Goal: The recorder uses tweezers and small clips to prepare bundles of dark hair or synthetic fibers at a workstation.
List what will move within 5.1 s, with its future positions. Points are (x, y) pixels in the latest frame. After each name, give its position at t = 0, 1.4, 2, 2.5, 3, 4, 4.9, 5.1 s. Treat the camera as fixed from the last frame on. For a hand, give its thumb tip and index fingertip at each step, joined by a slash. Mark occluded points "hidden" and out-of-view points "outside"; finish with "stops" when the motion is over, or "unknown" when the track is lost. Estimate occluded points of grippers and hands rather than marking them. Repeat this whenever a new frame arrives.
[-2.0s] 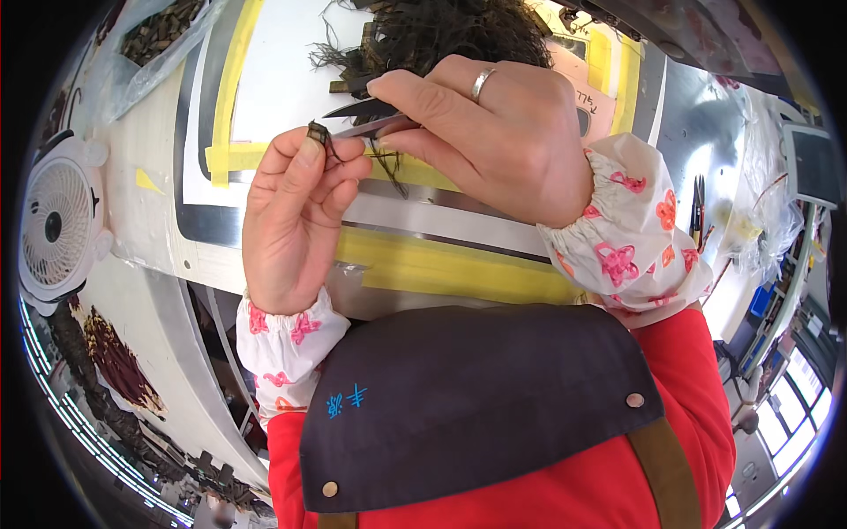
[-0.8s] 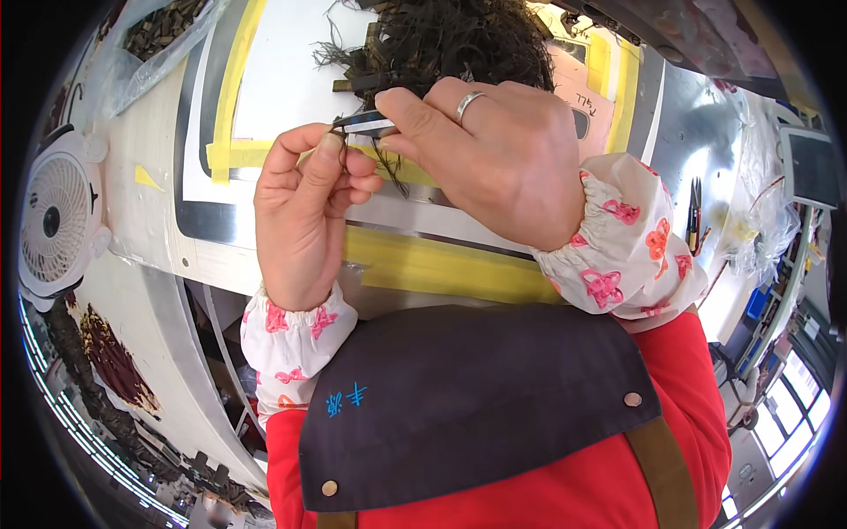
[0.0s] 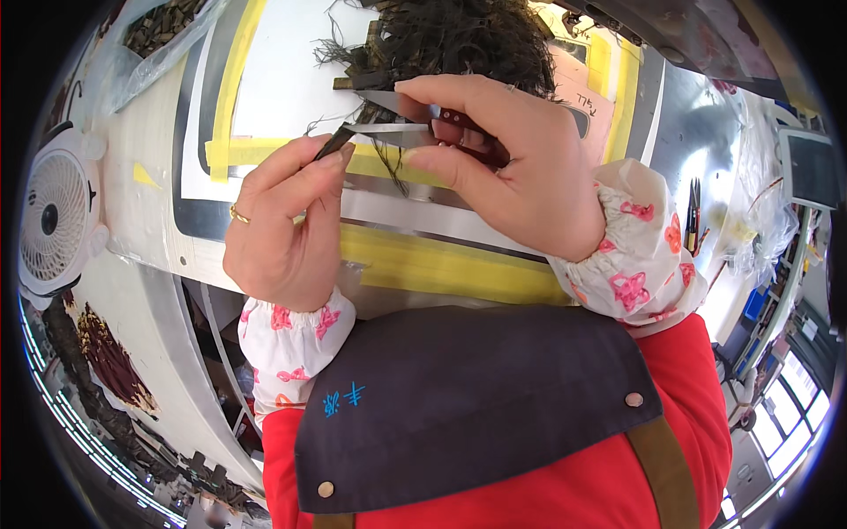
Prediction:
red-handled thread snips: (423, 124) (403, 134) (398, 135) (414, 111) (504, 65) (418, 152) (426, 108) (491, 74)
small dark fabric loop: (335, 142) (336, 142) (346, 147) (384, 153) (374, 154) (357, 156) hidden hidden
left hand: (334, 159)/(334, 154) (350, 167)/(342, 162) (360, 168)/(353, 164) (374, 169)/(362, 161) (352, 158)/(348, 144) (352, 178)/(346, 170) (372, 104)/(374, 84) (363, 158)/(346, 114)
right hand: (416, 163)/(420, 102) (409, 174)/(402, 111) (405, 171)/(399, 117) (389, 151)/(386, 129) (466, 91)/(459, 86) (380, 177)/(384, 154) (441, 109)/(428, 85) (478, 78)/(477, 54)

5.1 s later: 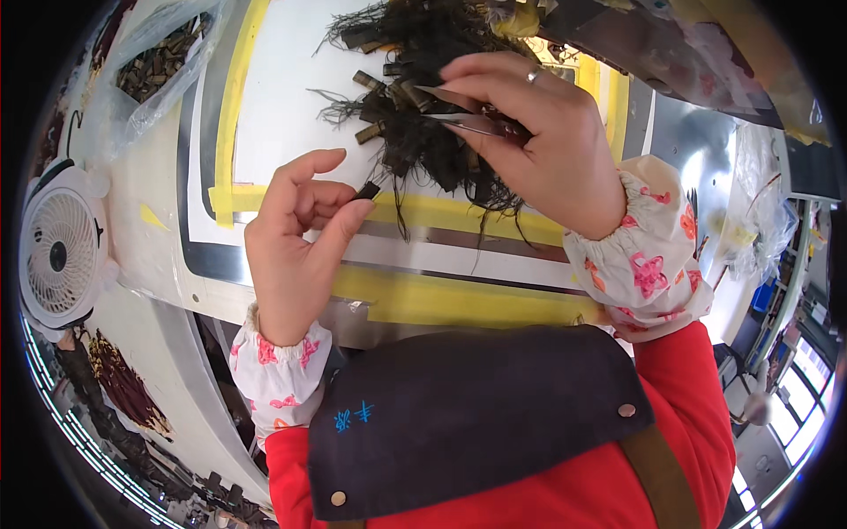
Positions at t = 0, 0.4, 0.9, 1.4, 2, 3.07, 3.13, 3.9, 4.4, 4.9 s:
red-handled thread snips: (476, 116) (409, 191) (469, 116) (408, 180) (463, 163) (433, 169) (432, 172) (441, 208) (418, 210) (367, 190)
small dark fabric loop: (367, 193) (362, 212) (367, 222) (396, 243) (360, 234) (367, 255) (368, 257) (316, 211) (314, 194) (328, 196)
left hand: (358, 205)/(338, 163) (356, 222)/(342, 190) (357, 229)/(335, 196) (389, 258)/(393, 230) (362, 251)/(368, 232) (367, 263)/(359, 259) (371, 267)/(359, 267) (321, 220)/(322, 204) (309, 207)/(322, 194) (325, 207)/(333, 200)
right hand: (463, 122)/(460, 97) (384, 213)/(391, 199) (438, 141)/(444, 125) (391, 197)/(402, 172) (430, 174)/(433, 156) (405, 199)/(420, 184) (402, 198)/(418, 182) (430, 214)/(427, 199) (406, 215)/(412, 195) (428, 203)/(377, 159)

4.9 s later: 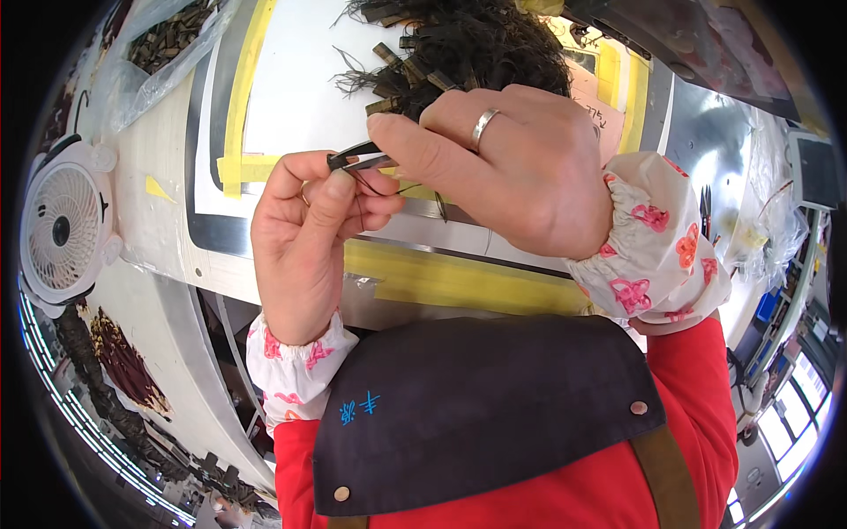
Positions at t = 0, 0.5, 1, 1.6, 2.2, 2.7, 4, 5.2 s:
red-handled thread snips: (377, 156) (389, 131) (393, 157) (391, 157) (444, 138) (419, 147) (409, 145) (465, 134)
small dark fabric loop: (336, 163) (349, 164) (341, 156) (363, 160) (353, 186) (384, 210) (375, 162) hidden
left hand: (333, 174)/(342, 168) (341, 175)/(354, 168) (334, 170)/(336, 165) (348, 172)/(354, 181) (328, 179)/(362, 168) (358, 188)/(411, 198) (364, 176)/(385, 184) (375, 107)/(376, 87)
right hand: (439, 173)/(389, 123) (439, 164)/(409, 113) (440, 180)/(453, 161) (438, 182)/(455, 158) (407, 167)/(399, 114) (395, 187)/(397, 172) (414, 178)/(436, 130) (457, 157)/(450, 105)

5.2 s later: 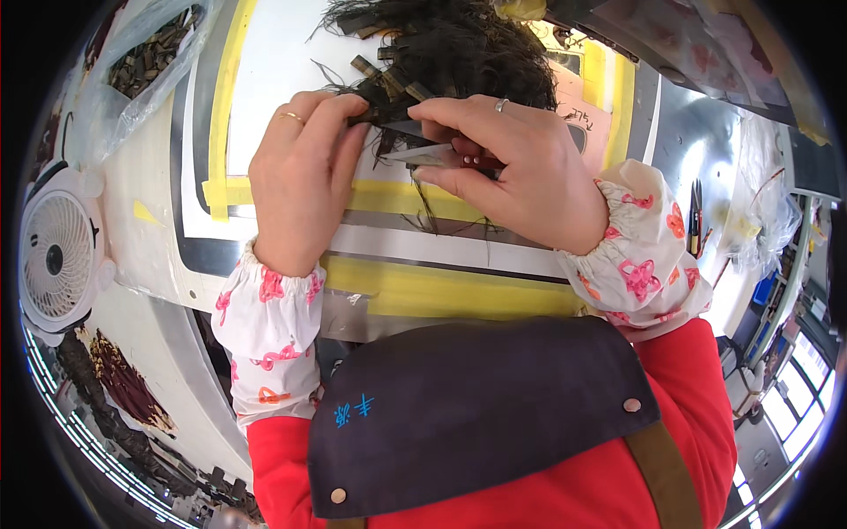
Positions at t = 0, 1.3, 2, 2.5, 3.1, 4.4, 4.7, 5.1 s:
red-handled thread snips: (443, 145) (420, 116) (344, 146) (375, 142) (381, 142) (427, 177) (400, 200) (434, 106)
small dark fabric loop: (360, 116) (298, 142) (323, 152) (322, 144) (325, 145) (356, 202) (351, 211) (366, 214)
left hand: (353, 122)/(352, 103) (291, 155)/(294, 141) (315, 160)/(324, 151) (314, 154)/(316, 149) (321, 156)/(320, 154) (335, 210)/(334, 199) (348, 211)/(351, 205) (342, 214)/(340, 197)
right hand: (436, 170)/(427, 117) (386, 162)/(392, 102) (400, 167)/(395, 134) (422, 165)/(430, 145) (426, 164)/(428, 142) (444, 180)/(422, 143) (431, 213)/(411, 187) (451, 135)/(440, 109)

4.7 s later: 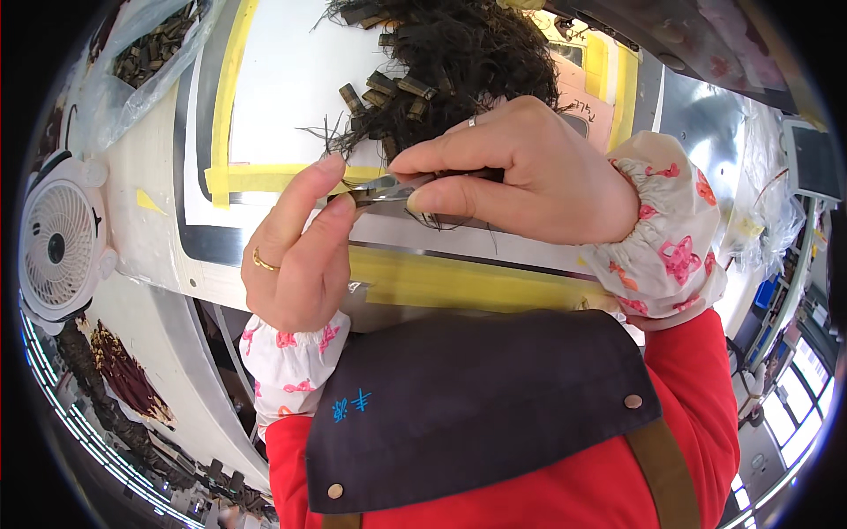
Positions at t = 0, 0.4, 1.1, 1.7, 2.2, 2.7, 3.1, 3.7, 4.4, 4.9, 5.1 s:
red-handled thread snips: (393, 186) (429, 92) (444, 127) (411, 114) (454, 75) (427, 118) (439, 117) (345, 164) (374, 139) (368, 145) (370, 148)
small dark fabric loop: (344, 198) (361, 202) hidden hidden hidden hidden hidden hidden hidden hidden hidden
small dark fabric loop: (351, 98) (351, 98) (360, 91) (317, 153) (331, 162) (317, 158) (311, 152) (299, 154) (329, 145) (330, 152) (334, 164)
left hand: (342, 198)/(344, 192) (337, 203)/(335, 185) (334, 93)/(349, 70) (317, 166)/(313, 131) (324, 173)/(328, 170) (309, 161)/(321, 152) (297, 159)/(319, 148) (287, 162)/(301, 151) (309, 161)/(321, 148) (316, 168)/(329, 151) (318, 175)/(332, 159)
right hand: (424, 199)/(405, 174) (445, 120)/(435, 96) (422, 158)/(427, 121) (388, 141)/(404, 126) (412, 99)/(427, 86) (381, 157)/(397, 143) (400, 155)/(407, 114) (375, 185)/(362, 195) (391, 164)/(378, 117) (399, 168)/(397, 131) (397, 168)/(387, 130)

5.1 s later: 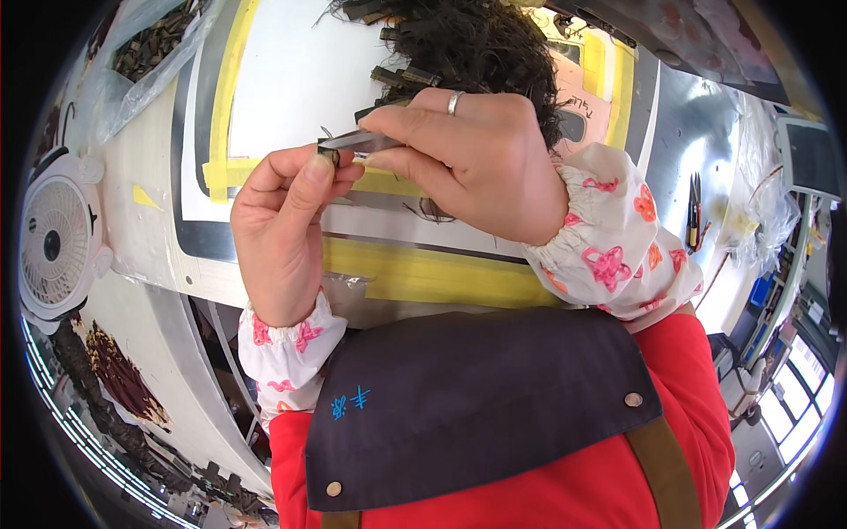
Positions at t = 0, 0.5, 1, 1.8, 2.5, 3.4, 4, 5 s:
red-handled thread snips: (364, 140) (411, 148) (398, 160) (434, 44) (455, 90) (424, 111) (386, 67) (373, 84)
small dark fabric loop: (327, 149) (325, 150) (359, 175) (341, 190) hidden hidden hidden hidden
small dark fabric loop: (367, 114) (367, 114) (367, 114) (367, 114) (375, 113) (286, 77) (332, 79) (347, 84)
left hand: (312, 165)/(326, 151) (310, 162)/(301, 151) (326, 195)/(327, 164) (314, 204)/(318, 191) (365, 120)/(373, 99) (284, 91)/(290, 73) (314, 92)/(332, 78) (322, 102)/(337, 90)
right hand: (390, 160)/(380, 122) (409, 176)/(412, 140) (425, 174)/(426, 155) (444, 78)/(436, 77) (436, 121)/(429, 75) (404, 129)/(418, 121) (440, 83)/(424, 19) (430, 115)/(425, 79)

